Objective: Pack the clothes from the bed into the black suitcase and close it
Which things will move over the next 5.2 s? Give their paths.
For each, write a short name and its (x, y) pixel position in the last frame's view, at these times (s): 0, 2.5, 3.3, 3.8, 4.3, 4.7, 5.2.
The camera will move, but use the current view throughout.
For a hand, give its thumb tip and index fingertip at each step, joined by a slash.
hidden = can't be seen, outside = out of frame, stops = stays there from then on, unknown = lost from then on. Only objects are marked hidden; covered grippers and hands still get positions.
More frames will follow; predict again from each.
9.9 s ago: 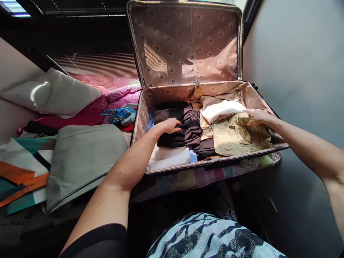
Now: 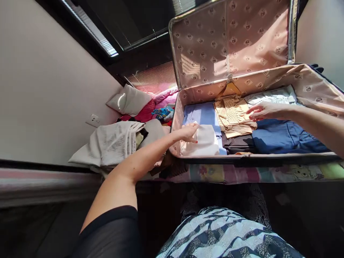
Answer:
white folded garment: (201, 141) (247, 117) (118, 141) (105, 144) (112, 141) stops
tan folded garment: (234, 116) (269, 139) (126, 161) stops
left hand: (198, 145)/(200, 125) (235, 113)/(236, 122) (106, 141)/(103, 147) (99, 150)/(79, 146) (193, 133)/(193, 130) (204, 147)/(205, 144) (228, 147)/(229, 144)
right hand: (248, 118)/(245, 117) (256, 109)/(252, 111) (122, 137)/(127, 127) (189, 125)/(191, 121) (279, 113)/(277, 109) (265, 114)/(263, 101) (247, 115)/(257, 101)

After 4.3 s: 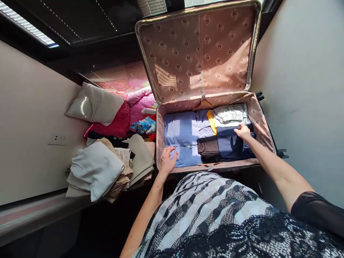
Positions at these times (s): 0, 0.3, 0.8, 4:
navy folded garment: (232, 145) (232, 145) (232, 145) (229, 116)
left hand: (175, 153)/(175, 149) (184, 161)/(185, 158) (201, 157)/(202, 154) (216, 111)/(217, 116)
right hand: (235, 129)/(235, 124) (228, 125)/(228, 114) (216, 124)/(224, 112) (246, 104)/(246, 101)

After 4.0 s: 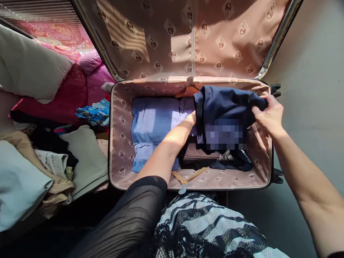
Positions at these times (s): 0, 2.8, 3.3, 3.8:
navy folded garment: (225, 117) hidden outside outside
dark brown and black folded clothes: (199, 154) (199, 154) (189, 154) (223, 137)
right hand: (253, 104)/(255, 99) (206, 139)/(206, 137) (200, 150)/(199, 142) (230, 138)/(221, 122)

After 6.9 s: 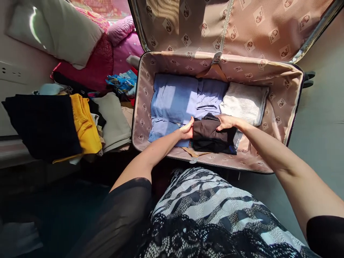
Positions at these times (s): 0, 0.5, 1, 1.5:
dark brown and black folded clothes: (212, 133) (210, 135) (212, 134) (221, 142)
left hand: (203, 122)/(203, 132) (204, 136)/(201, 128) (208, 138)/(202, 127) (203, 146)/(207, 130)

